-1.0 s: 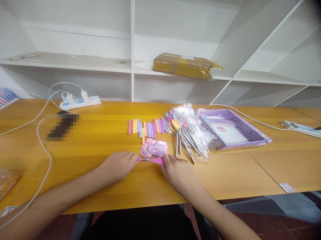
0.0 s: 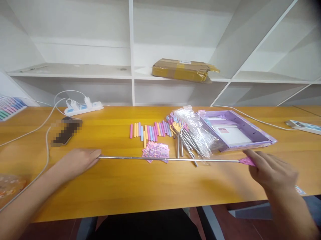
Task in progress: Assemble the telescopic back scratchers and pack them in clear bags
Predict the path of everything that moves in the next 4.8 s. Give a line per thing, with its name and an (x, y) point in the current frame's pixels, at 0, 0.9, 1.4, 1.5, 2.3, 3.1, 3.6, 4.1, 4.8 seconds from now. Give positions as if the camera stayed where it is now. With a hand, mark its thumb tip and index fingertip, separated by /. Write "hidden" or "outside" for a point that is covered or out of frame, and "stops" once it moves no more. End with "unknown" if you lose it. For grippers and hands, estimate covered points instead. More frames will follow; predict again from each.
pink telescopic back scratcher: (168, 159) (181, 162) (173, 158) (156, 161) (148, 160) (166, 143) (171, 150) (168, 148) (145, 144)
left hand: (99, 156)/(94, 161) (106, 170)/(103, 176) (125, 173)/(123, 179) (137, 167)/(135, 173) (143, 164)/(138, 166) (113, 146)/(111, 151) (101, 157)/(100, 160) unknown
right hand: (247, 156)/(239, 151) (260, 155)/(258, 156) (222, 143)/(223, 143) (185, 152)/(184, 148) (169, 161)/(169, 164) (227, 148)/(222, 145) (249, 151)/(250, 154) (235, 142)/(238, 146) (163, 137)/(165, 134)

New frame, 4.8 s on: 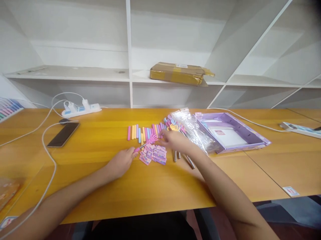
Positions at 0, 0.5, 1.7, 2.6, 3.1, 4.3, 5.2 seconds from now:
pink telescopic back scratcher: (142, 146) (140, 143) (143, 146) (149, 148) (149, 149) (130, 143) (128, 142)
clear plastic bag: hidden hidden (140, 154) (106, 132) (107, 136) (109, 135) (121, 140)
left hand: (138, 152)/(134, 159) (137, 148)/(137, 155) (147, 164)/(148, 166) (119, 133)/(126, 131) (129, 138)/(131, 139) (131, 142)/(132, 142) (134, 146)/(136, 147)
right hand: (160, 139)/(162, 136) (190, 127)/(197, 125) (152, 140)/(153, 142) (152, 150)/(154, 158) (150, 149)/(151, 157) (147, 151)/(145, 149) (145, 156)/(150, 153)

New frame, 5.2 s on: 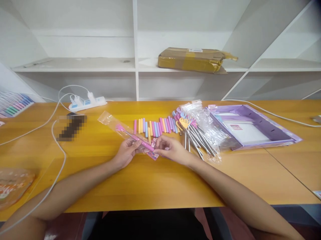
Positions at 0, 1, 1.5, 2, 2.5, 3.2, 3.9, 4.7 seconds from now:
pink telescopic back scratcher: (135, 137) (134, 133) (135, 138) (148, 149) (146, 186) (149, 192) (151, 196) (151, 196)
clear plastic bag: (128, 135) (130, 130) (131, 133) (147, 143) (147, 186) (149, 190) stops
pink label card: hidden hidden hidden hidden hidden (165, 145) (152, 142) (150, 145)
left hand: (142, 141)/(143, 142) (148, 149)/(148, 153) (151, 156)/(150, 158) (152, 172)/(154, 174) (141, 141)/(139, 137) (147, 148)/(149, 145) (150, 151)/(148, 143) (150, 152)/(151, 144)
right hand: (153, 152)/(157, 148) (151, 155)/(151, 155) (149, 153)/(150, 146) (152, 151)/(149, 145) (146, 180)/(154, 181) (165, 152)/(169, 144) (154, 144)/(152, 144) (155, 145)/(151, 142)

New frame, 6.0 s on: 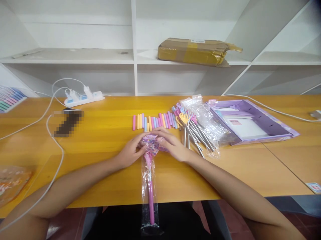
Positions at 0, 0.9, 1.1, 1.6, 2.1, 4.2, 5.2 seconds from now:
pink label card: (149, 140) (149, 143) (149, 144) (149, 147) (148, 145) hidden hidden
left hand: (148, 148)/(151, 134) (148, 147)/(151, 139) (148, 148)/(152, 140) (149, 146)/(149, 143) (148, 145)/(150, 141) (140, 134)/(138, 138) (132, 131)/(137, 124)
right hand: (157, 140)/(148, 135) (157, 142)/(146, 135) (157, 142)/(147, 137) (156, 147)/(149, 148) (155, 152)/(151, 155) (225, 117)/(224, 117) (203, 115)/(202, 118)

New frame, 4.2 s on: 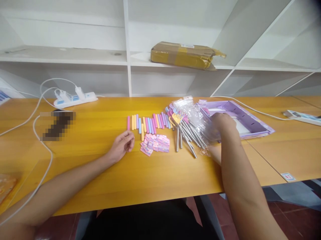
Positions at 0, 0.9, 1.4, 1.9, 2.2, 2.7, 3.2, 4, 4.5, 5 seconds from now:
pink handle sleeve: (128, 123) (129, 123) (127, 126) (127, 127) (137, 134) (137, 135) (135, 133) (137, 136) stops
telescopic rod with pink claw: hidden hidden (197, 133) (205, 116) (176, 118) (167, 122) (166, 122) (165, 124) (161, 126) (158, 128)
left hand: (134, 135)/(132, 139) (126, 132)/(132, 125) (125, 131)/(124, 133) (125, 132)/(128, 126) (132, 136)/(133, 136) (132, 136)/(135, 136) (132, 135)/(134, 135) (133, 137)/(135, 139) stops
right hand: (214, 117)/(213, 117) (194, 116)/(194, 119) (188, 124)/(191, 125) (210, 98)/(205, 111) (190, 104)/(184, 113) (180, 111)/(175, 118) (182, 110)/(176, 117) (179, 112)/(174, 120) (174, 116)/(167, 123) (170, 120)/(162, 126)

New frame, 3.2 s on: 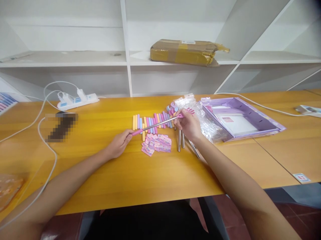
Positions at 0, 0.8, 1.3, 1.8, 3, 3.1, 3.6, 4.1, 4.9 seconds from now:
pink handle sleeve: (135, 133) (137, 136) (136, 136) (135, 136) (136, 138) (135, 138) (135, 138) (122, 147) (102, 160)
telescopic rod with pink claw: (167, 121) (166, 124) (162, 125) (159, 128) (152, 132) (152, 133) (151, 133) (146, 146) (171, 156)
left hand: (132, 135)/(135, 135) (134, 137)/(136, 139) (134, 137)/(135, 139) (134, 137)/(135, 140) (134, 139)/(136, 141) (134, 138)/(136, 141) (135, 138)/(136, 142) (139, 150)/(136, 152) (104, 162)/(100, 164)
right hand: (182, 109)/(176, 116) (180, 111)/(175, 119) (175, 115)/(167, 123) (170, 119)/(163, 126) (157, 128)/(148, 132) (156, 129)/(148, 133) (155, 129)/(146, 133) (158, 146)/(153, 145) (243, 153)/(238, 151)

